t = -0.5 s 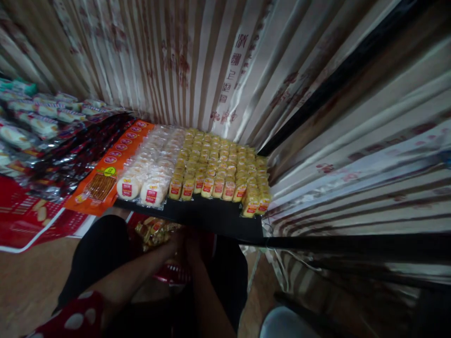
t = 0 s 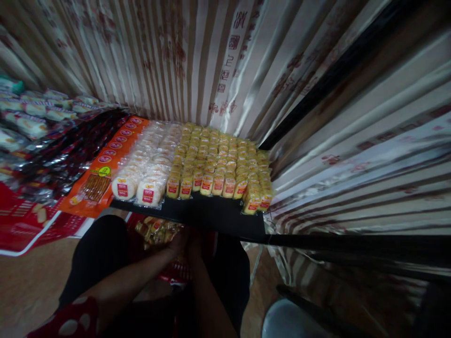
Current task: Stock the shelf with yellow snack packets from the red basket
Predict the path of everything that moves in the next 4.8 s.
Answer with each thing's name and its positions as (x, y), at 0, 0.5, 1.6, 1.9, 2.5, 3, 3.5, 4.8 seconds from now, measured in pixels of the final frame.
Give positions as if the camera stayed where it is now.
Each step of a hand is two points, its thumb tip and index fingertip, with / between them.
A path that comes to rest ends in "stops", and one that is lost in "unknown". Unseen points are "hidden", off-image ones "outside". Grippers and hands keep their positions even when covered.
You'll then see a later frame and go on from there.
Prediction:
yellow snack packet with red label: hidden hidden (232, 221) (256, 211) (267, 207) (266, 204) (263, 202) (267, 208)

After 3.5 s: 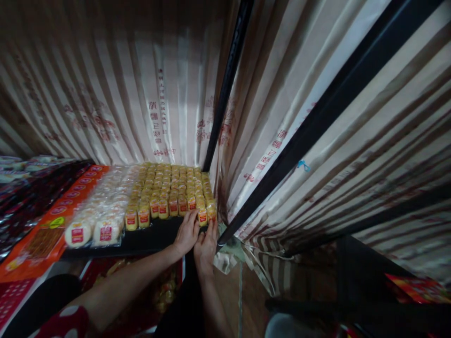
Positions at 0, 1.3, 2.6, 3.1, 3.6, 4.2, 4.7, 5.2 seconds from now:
yellow snack packet with red label: hidden hidden hidden hidden hidden (149, 291) (157, 271) (172, 243)
left hand: (196, 222)/(200, 211) (194, 228)/(202, 220) unknown

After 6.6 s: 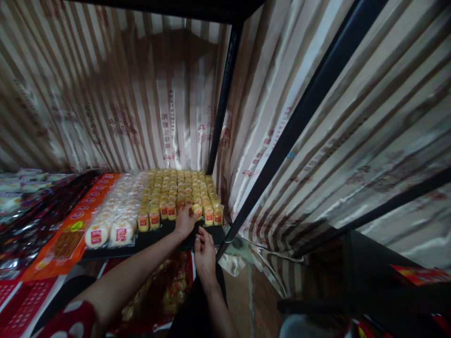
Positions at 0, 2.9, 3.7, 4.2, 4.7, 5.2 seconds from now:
yellow snack packet with red label: hidden hidden (161, 269) (182, 247) (197, 221) (199, 214)
right hand: (200, 239)/(199, 228) (161, 270)/(160, 271) (158, 274)/(157, 269) (185, 254)/(185, 245) (196, 245)/(196, 230) (200, 236)/(198, 223)

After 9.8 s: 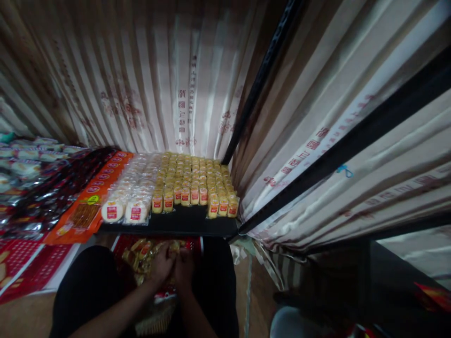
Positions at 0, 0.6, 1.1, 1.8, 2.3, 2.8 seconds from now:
yellow snack packet with red label: (174, 248) (173, 251) (211, 220) (224, 208) stops
left hand: (172, 253)/(172, 243) (172, 253)/(172, 248) (212, 222)/(212, 216) (225, 212)/(227, 205) (222, 216)/(227, 205) (215, 224)/(227, 217)
right hand: (179, 252)/(177, 252) (180, 256)/(178, 250) (214, 246)/(216, 230) (223, 232)/(225, 217) stops

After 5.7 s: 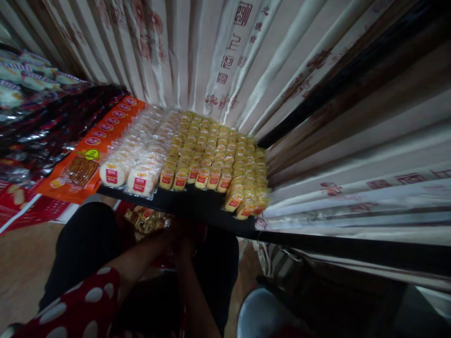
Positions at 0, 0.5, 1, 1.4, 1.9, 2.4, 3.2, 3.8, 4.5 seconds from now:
yellow snack packet with red label: hidden hidden (183, 227) (210, 198) (220, 187) stops

